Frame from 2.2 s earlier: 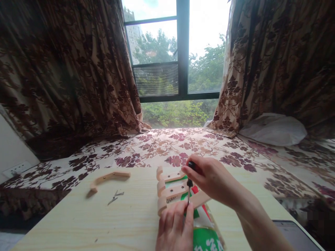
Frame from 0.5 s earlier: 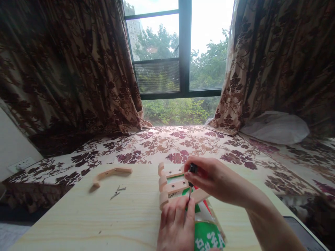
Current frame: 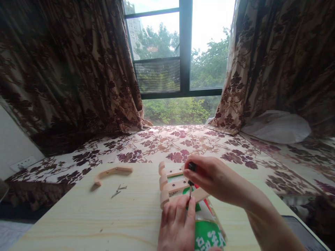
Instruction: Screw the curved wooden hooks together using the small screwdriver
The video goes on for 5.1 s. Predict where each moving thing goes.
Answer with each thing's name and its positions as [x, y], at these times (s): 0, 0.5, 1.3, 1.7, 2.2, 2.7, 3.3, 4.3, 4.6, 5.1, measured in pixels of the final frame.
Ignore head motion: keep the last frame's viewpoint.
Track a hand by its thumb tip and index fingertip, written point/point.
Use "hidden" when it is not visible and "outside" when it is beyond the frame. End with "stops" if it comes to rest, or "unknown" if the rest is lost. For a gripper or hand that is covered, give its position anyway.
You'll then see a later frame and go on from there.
small black and red screwdriver: [191, 182] [191, 181] [192, 180] [192, 177] [190, 178] [191, 179] [175, 178] [189, 180] [190, 179] [191, 178]
left hand: [210, 242]/[193, 200] [184, 219]/[192, 199] [206, 236]/[193, 199] [205, 234]/[193, 198] [202, 229]/[193, 199] [187, 218]/[193, 199] [186, 218]/[192, 204] [212, 242]/[193, 199] [211, 240]/[193, 198] [206, 242]/[193, 198]
right hand: [186, 172]/[190, 176] [186, 169]/[194, 177] [187, 170]/[193, 174] [187, 163]/[193, 169] [185, 167]/[188, 169] [186, 169]/[190, 173] [174, 176]/[176, 183] [182, 169]/[190, 173] [183, 168]/[192, 173] [185, 166]/[192, 170]

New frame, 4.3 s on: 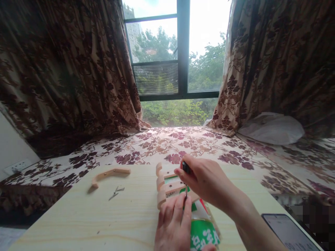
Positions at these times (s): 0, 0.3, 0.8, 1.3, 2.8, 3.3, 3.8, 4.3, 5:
right hand: [179, 170]/[186, 173] [180, 169]/[188, 174] [182, 166]/[188, 171] [185, 162]/[190, 167] [185, 162]/[188, 167] [183, 169]/[185, 171] [183, 169]/[185, 170] [184, 169]/[185, 170] [184, 162]/[191, 168]

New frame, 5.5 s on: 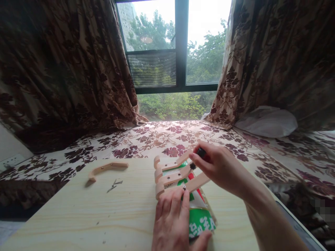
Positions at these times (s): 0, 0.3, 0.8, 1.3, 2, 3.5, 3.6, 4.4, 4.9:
small black and red screwdriver: [193, 166] [202, 183] [205, 199] [205, 199] [207, 198] [185, 170] stops
left hand: [208, 226]/[190, 192] [207, 227]/[189, 194] [203, 228]/[190, 193] [203, 229]/[189, 194] [199, 229]/[189, 194] [184, 208]/[191, 202] [191, 216]/[190, 201] [196, 227]/[190, 201] [192, 225]/[191, 203]
right hand: [191, 155]/[195, 161] [202, 183]/[205, 187] [207, 203]/[196, 201] [208, 204]/[194, 196] [208, 203]/[196, 194] [179, 159]/[188, 165] [178, 160]/[186, 165] [178, 157]/[185, 162] [176, 161]/[185, 165]

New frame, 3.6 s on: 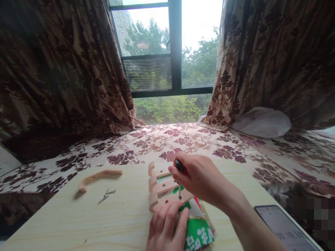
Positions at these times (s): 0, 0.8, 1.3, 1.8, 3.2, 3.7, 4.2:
left hand: [188, 229]/[187, 212] [193, 242]/[187, 212] [189, 239]/[188, 214] [192, 238]/[188, 213] [190, 241]/[190, 214] [192, 241]/[189, 214] [189, 238]/[188, 213]
right hand: [172, 167]/[181, 172] [173, 165]/[179, 169] [171, 169]/[179, 173] [171, 173]/[173, 174] [173, 165]/[174, 169] [175, 165]/[177, 168] [173, 166]/[181, 172]

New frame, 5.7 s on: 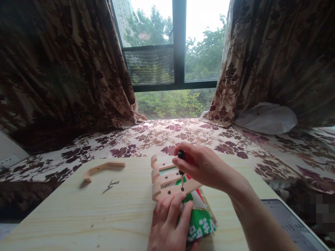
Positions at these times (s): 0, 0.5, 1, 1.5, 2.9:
left hand: [191, 229]/[192, 204] [194, 224]/[189, 205] [183, 208]/[188, 207] [187, 215]/[191, 208] [194, 231]/[192, 205]
right hand: [175, 160]/[178, 162] [177, 151]/[183, 159] [177, 149]/[179, 154] [177, 155]/[183, 160] [177, 154]/[184, 162]

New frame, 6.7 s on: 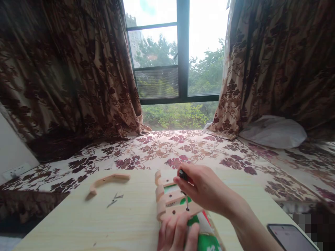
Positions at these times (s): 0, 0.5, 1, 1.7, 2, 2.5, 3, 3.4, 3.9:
left hand: [187, 229]/[196, 228] [190, 230]/[197, 227] [188, 230]/[197, 228] [190, 236]/[198, 227] [184, 232]/[194, 224] [186, 237]/[196, 224] [189, 230]/[196, 225] [189, 226]/[195, 226] [189, 229]/[195, 224]
right hand: [178, 179]/[186, 184] [179, 171]/[187, 178] [181, 175]/[188, 179] [181, 174]/[190, 180] [180, 178]/[189, 183] [176, 173]/[184, 180] [173, 183]/[181, 188] [179, 175]/[183, 177] [181, 178]/[187, 183]

